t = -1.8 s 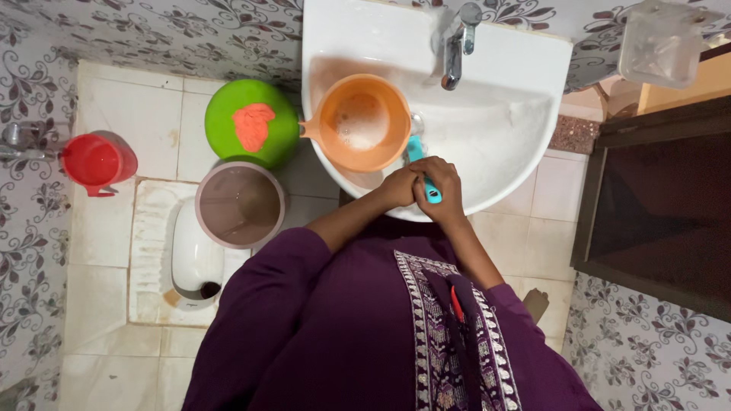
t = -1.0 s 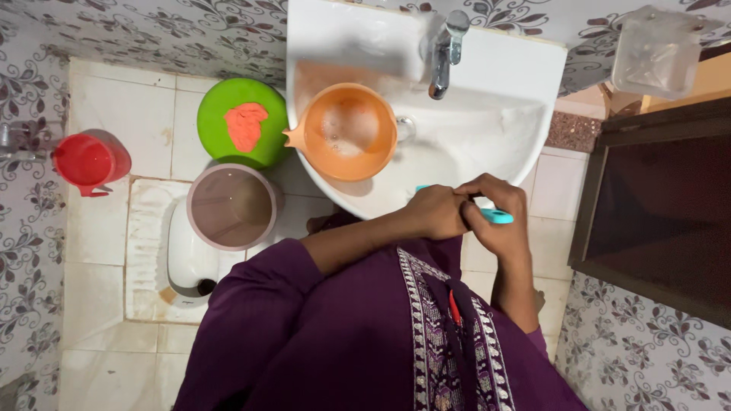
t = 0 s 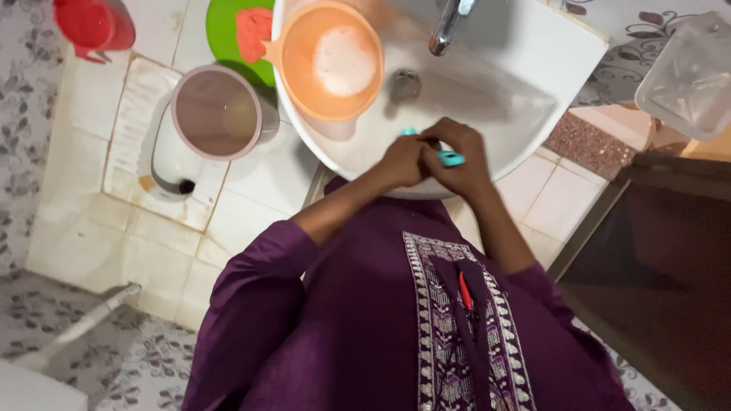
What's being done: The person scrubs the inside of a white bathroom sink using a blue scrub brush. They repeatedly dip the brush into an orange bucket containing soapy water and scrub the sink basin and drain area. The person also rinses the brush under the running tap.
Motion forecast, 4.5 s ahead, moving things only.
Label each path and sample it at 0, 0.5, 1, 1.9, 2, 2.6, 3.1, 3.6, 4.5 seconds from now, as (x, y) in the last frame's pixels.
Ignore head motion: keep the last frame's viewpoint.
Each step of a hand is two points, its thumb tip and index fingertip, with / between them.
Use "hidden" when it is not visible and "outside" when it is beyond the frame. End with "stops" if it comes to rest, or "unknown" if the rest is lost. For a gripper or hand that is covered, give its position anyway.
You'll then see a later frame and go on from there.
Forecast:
blue scrub brush: (432, 146) (447, 133) (459, 123) (513, 133) (474, 121) (470, 111) (493, 133) (474, 92) (443, 114)
left hand: (440, 168)/(437, 155) (458, 142)/(452, 137) (469, 130)/(462, 125) (515, 140)/(510, 129) (488, 128)/(484, 112) (485, 117)/(481, 106) (521, 121)/(524, 111) (481, 97)/(477, 87) (444, 129)/(439, 91)
right hand: (423, 150)/(420, 137) (454, 144)/(443, 131) (464, 140)/(455, 128) (511, 139)/(509, 127) (475, 137)/(466, 121) (468, 141)/(463, 126) (480, 142)/(482, 134) (467, 131)/(465, 103) (441, 129)/(439, 118)

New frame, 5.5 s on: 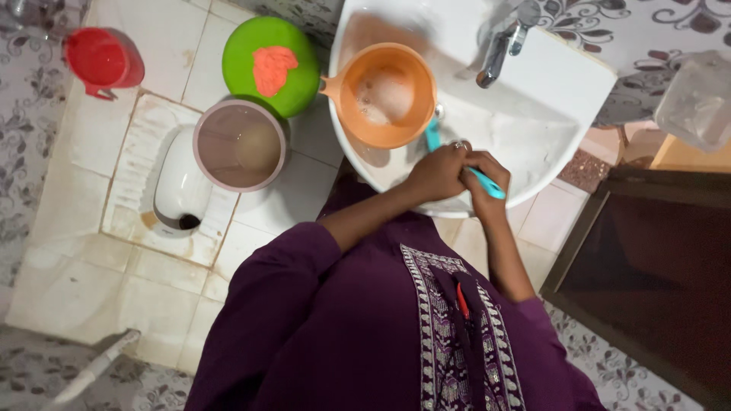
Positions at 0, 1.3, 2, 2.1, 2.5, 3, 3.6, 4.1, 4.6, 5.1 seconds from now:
blue scrub brush: (460, 163) (448, 156) (479, 175) (489, 176) (498, 170) (510, 174) (457, 124) (505, 157) (505, 161) (514, 160)
left hand: (469, 174)/(466, 158) (452, 174)/(458, 154) (485, 181)/(483, 163) (497, 181)/(487, 164) (504, 187)/(493, 162) (514, 187)/(504, 164) (465, 130)/(464, 115) (501, 169)/(494, 155) (504, 178)/(490, 165) (519, 173)/(504, 159)
right hand: (466, 174)/(461, 167) (443, 162)/(446, 168) (477, 176)/(483, 188) (486, 177)/(490, 186) (495, 173)/(498, 181) (505, 176)/(510, 186) (460, 136)/(461, 135) (501, 153)/(502, 165) (505, 163)/(510, 171) (513, 164)/(514, 166)

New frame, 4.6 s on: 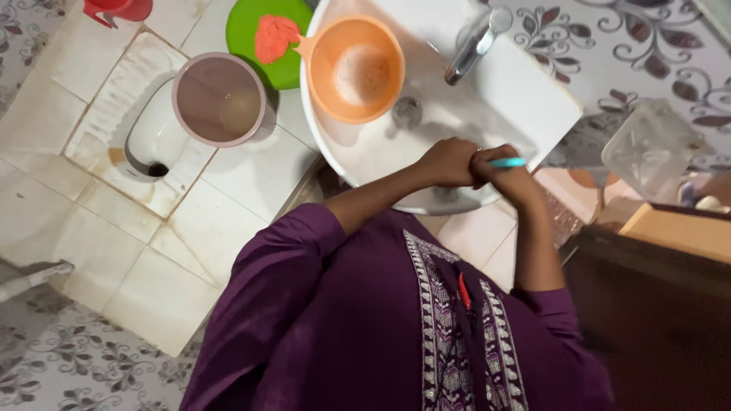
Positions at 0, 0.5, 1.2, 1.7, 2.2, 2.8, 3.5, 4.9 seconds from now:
blue scrub brush: (480, 169) (488, 170) (569, 177) (547, 180) (509, 183) (451, 175) (437, 167) (449, 152)
left hand: (476, 185)/(465, 173) (491, 184)/(479, 169) (562, 186)/(551, 175) (537, 194)/(516, 184) (517, 194)/(497, 180) (454, 191)/(441, 175) (435, 187)/(423, 167) (457, 169)/(450, 155)
right hand: (479, 169)/(483, 177) (486, 171)/(487, 174) (580, 179)/(570, 176) (550, 187)/(541, 186) (519, 187)/(515, 189) (456, 181)/(452, 182) (447, 166)/(437, 169) (457, 149)/(449, 147)

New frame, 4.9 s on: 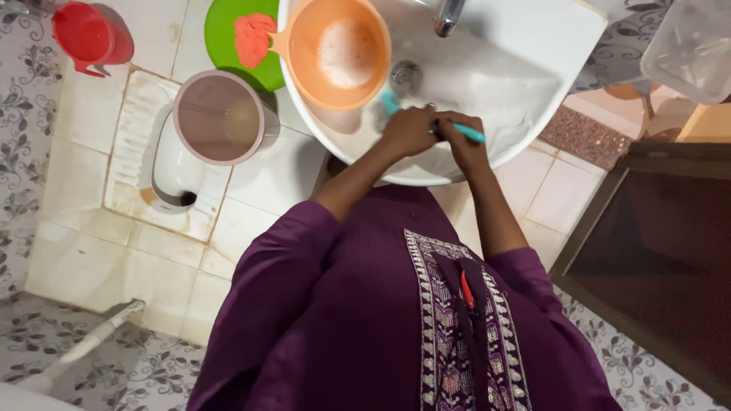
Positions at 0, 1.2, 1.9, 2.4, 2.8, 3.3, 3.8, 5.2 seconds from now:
blue scrub brush: (433, 122) (448, 122) (452, 131) (429, 141) (443, 169) (425, 170) (419, 137) (443, 155)
left hand: (447, 137)/(437, 121) (457, 131)/(455, 118) (456, 133)/(453, 126) (434, 150)/(425, 139) (438, 177)/(439, 164) (426, 179)/(432, 164) (429, 151)/(417, 142) (440, 165)/(434, 155)
right hand: (438, 121)/(430, 119) (461, 136)/(454, 129) (457, 144)/(455, 138) (440, 149)/(431, 143) (443, 174)/(440, 172) (419, 182)/(421, 176) (423, 148)/(419, 145) (440, 159)/(439, 157)

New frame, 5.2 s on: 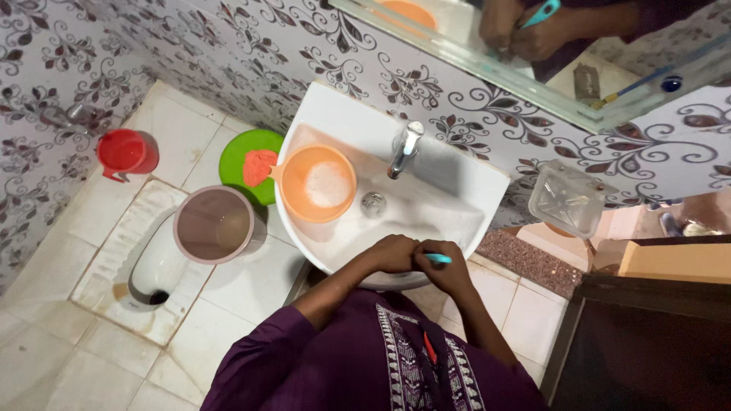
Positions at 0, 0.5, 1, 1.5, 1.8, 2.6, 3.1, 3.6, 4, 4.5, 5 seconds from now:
blue scrub brush: (420, 257) (411, 245) (396, 230) (395, 224) (397, 238) (417, 223) (405, 224) (398, 239) (412, 248) (390, 254) (357, 246)
left hand: (419, 267)/(415, 258) (416, 256)/(423, 244) (404, 241)/(408, 229) (398, 233)/(395, 222) (402, 244)/(397, 236) (429, 239)/(423, 223) (412, 234)/(407, 229) (401, 247)/(396, 245) (416, 258)/(404, 251) (388, 262)/(377, 255) (359, 258)/(356, 251)
right hand: (416, 258)/(416, 257) (410, 254)/(408, 246) (396, 240)/(395, 233) (394, 237)/(390, 226) (402, 247)/(395, 238) (414, 232)/(410, 224) (407, 234)/(404, 230) (399, 251)/(397, 245) (410, 255)/(415, 252) (383, 260)/(384, 255) (344, 254)/(352, 252)

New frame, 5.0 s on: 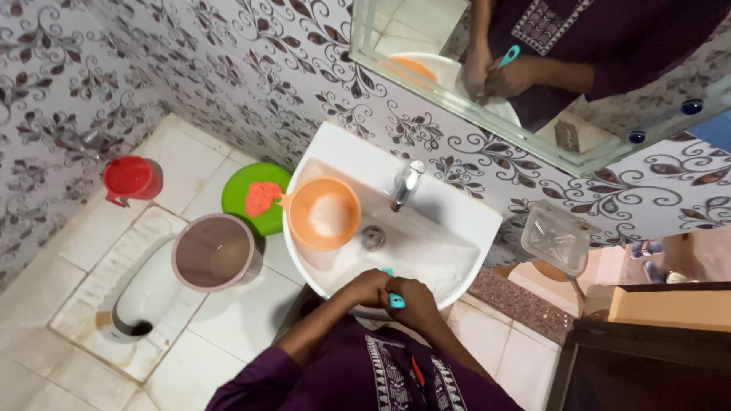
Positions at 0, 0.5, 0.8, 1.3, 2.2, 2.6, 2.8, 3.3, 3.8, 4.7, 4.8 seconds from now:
blue scrub brush: (392, 289) (383, 279) (378, 268) (382, 269) (391, 262) (377, 249) (393, 270) (373, 260) (358, 258) (395, 274) (375, 266)
left hand: (392, 301)/(387, 293) (384, 287)/(377, 282) (384, 280)/(375, 275) (387, 281)/(372, 276) (395, 280)/(396, 268) (379, 257)/(372, 254) (396, 277)/(390, 271) (388, 267)/(381, 258) (374, 268)/(365, 258) (401, 289)/(388, 277) (386, 278)/(372, 267)
right hand: (382, 297)/(390, 295) (375, 278)/(380, 278) (372, 269)/(374, 268) (378, 269)/(380, 273) (383, 270)/(386, 264) (377, 251)/(368, 249) (393, 273)/(391, 268) (374, 264)/(371, 263) (360, 266)/(355, 261) (409, 272)/(398, 271) (388, 268)/(377, 265)

